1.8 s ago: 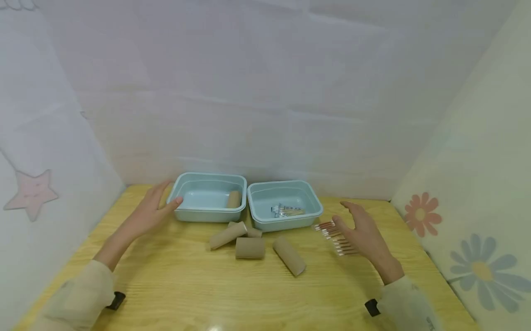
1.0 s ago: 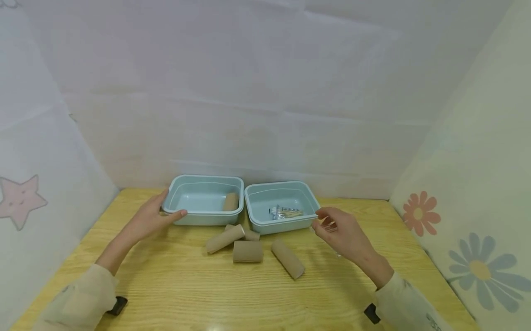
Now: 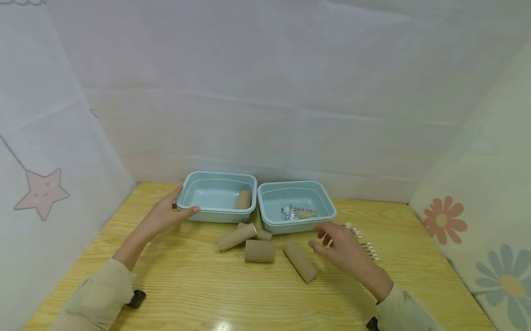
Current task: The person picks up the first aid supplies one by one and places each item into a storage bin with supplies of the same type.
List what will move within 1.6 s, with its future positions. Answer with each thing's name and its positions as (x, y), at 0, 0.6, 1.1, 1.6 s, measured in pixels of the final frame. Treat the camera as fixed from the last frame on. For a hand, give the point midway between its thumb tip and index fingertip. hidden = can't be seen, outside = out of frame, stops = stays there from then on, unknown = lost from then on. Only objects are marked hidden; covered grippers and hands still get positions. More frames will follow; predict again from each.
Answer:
right hand: (304, 239) (294, 252) (288, 258) (286, 257)

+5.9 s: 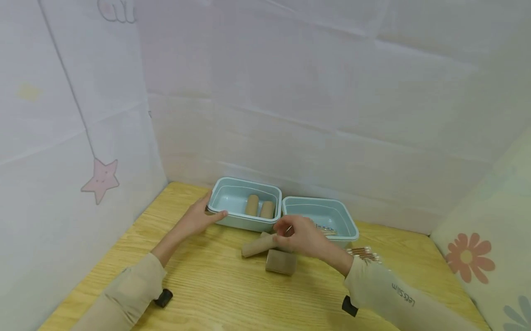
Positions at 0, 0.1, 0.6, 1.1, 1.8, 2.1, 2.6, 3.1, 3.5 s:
wide cardboard tube: (280, 262) (280, 262) (280, 262) (280, 261) (279, 261) (280, 262) (279, 259) (275, 254) (274, 235)
right hand: (267, 236) (268, 241) (273, 256) (275, 261) (276, 262) (276, 262) (276, 259) (271, 255) (270, 235)

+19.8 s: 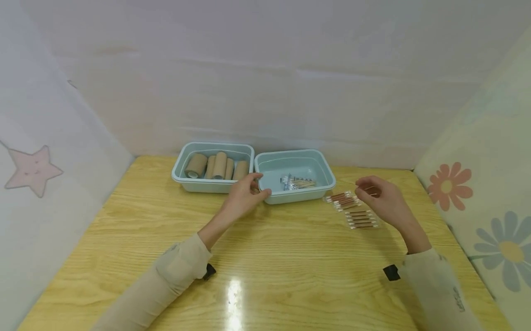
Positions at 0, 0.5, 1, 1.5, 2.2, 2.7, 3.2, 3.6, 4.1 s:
bunch of cotton swabs: (362, 220) (362, 220) (362, 220) (363, 222) (358, 224) (359, 206) (340, 187) (322, 171) (289, 169)
right hand: (349, 189) (350, 206) (352, 218) (353, 222) (354, 226) (350, 213) (338, 189) (322, 173) (290, 169)

